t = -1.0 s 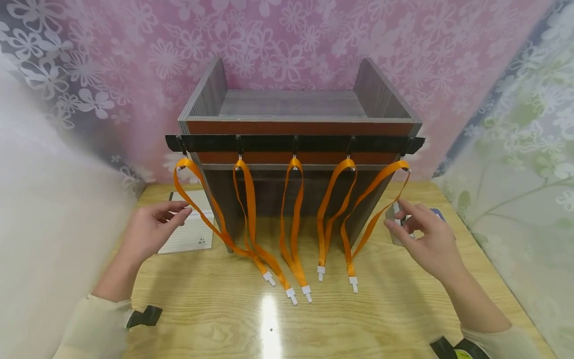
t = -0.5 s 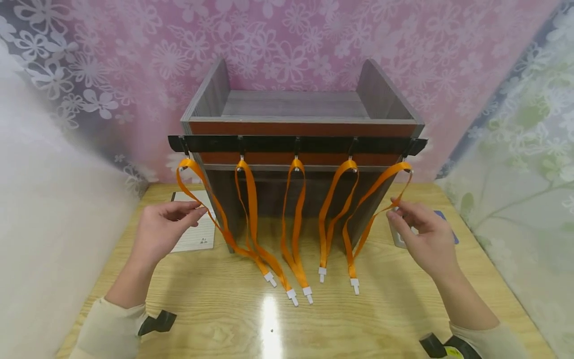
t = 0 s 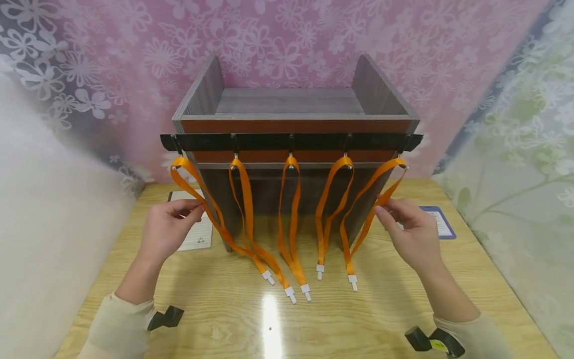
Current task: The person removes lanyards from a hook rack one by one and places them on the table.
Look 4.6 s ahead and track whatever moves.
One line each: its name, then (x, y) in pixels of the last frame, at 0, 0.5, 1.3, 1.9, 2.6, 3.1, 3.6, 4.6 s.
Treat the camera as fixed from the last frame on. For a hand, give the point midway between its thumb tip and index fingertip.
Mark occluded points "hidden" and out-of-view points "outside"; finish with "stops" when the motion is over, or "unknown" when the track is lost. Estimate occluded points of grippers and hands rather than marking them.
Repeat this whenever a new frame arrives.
orange lanyard with white clip: (376, 207) (372, 200) (366, 196) (366, 197) (398, 189) (435, 184) (447, 200) (416, 239)
right hand: (382, 210) (371, 209) (362, 202) (366, 206) (407, 187) (448, 176) (459, 192) (426, 236)

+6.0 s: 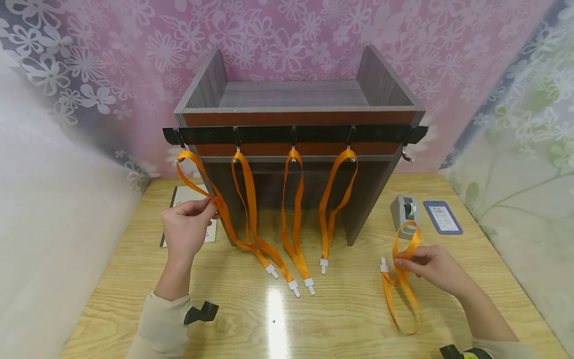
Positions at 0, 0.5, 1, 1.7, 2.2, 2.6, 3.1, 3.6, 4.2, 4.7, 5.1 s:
right hand: (403, 263) (400, 267) (406, 263) (413, 251) (410, 243) (401, 241) (391, 238) (380, 233) (365, 228) (357, 218) (352, 212)

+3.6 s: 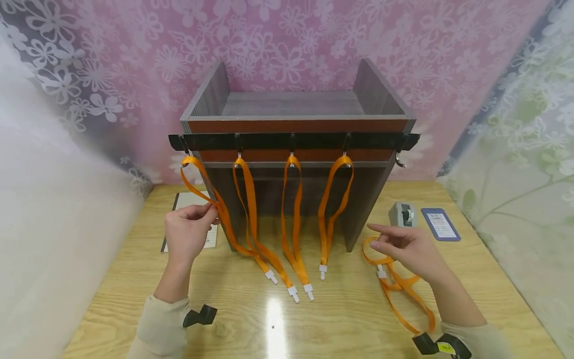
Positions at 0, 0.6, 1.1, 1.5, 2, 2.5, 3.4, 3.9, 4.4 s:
orange lanyard with white clip: (322, 213) (322, 213) (322, 213) (322, 213) (324, 215) (324, 210) (319, 204) (326, 207) (346, 203)
right hand: (377, 237) (362, 232) (355, 222) (349, 217) (339, 212) (332, 216) (322, 210) (332, 214) (358, 214)

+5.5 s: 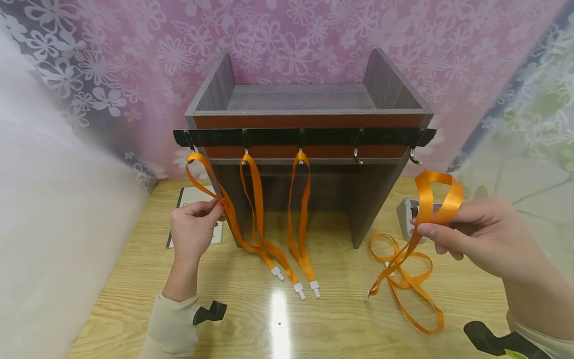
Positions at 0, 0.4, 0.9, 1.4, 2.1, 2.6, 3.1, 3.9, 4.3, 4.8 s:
orange lanyard with white clip: (420, 227) (416, 232) (397, 253) (387, 258) (373, 269) (365, 277) (367, 276) (361, 280) stops
right hand: (428, 231) (425, 235) (421, 256) (408, 264) (391, 276) (386, 289) (385, 289) (381, 273) (381, 268) (381, 257)

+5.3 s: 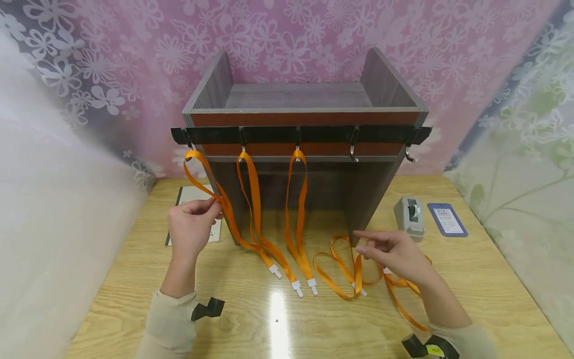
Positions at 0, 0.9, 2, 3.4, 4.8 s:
orange lanyard with white clip: (300, 213) (300, 213) (301, 211) (293, 207) (334, 204)
right hand: (362, 242) (335, 227) (305, 211) (297, 216) (342, 218)

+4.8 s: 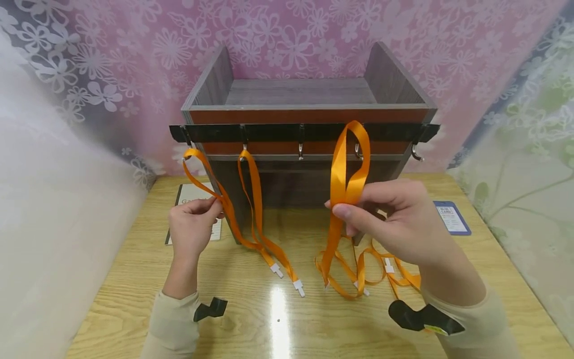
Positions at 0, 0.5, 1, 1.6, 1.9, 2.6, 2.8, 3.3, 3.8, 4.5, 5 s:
orange lanyard with white clip: (339, 204) (343, 225) (327, 245) (316, 260) (315, 262) (316, 273) (314, 281) (312, 287) (312, 290) (317, 292) (317, 292)
right hand: (348, 220) (354, 239) (333, 255) (325, 272) (323, 276) (326, 286) (325, 292) (328, 297) (326, 298) (330, 280) (332, 261)

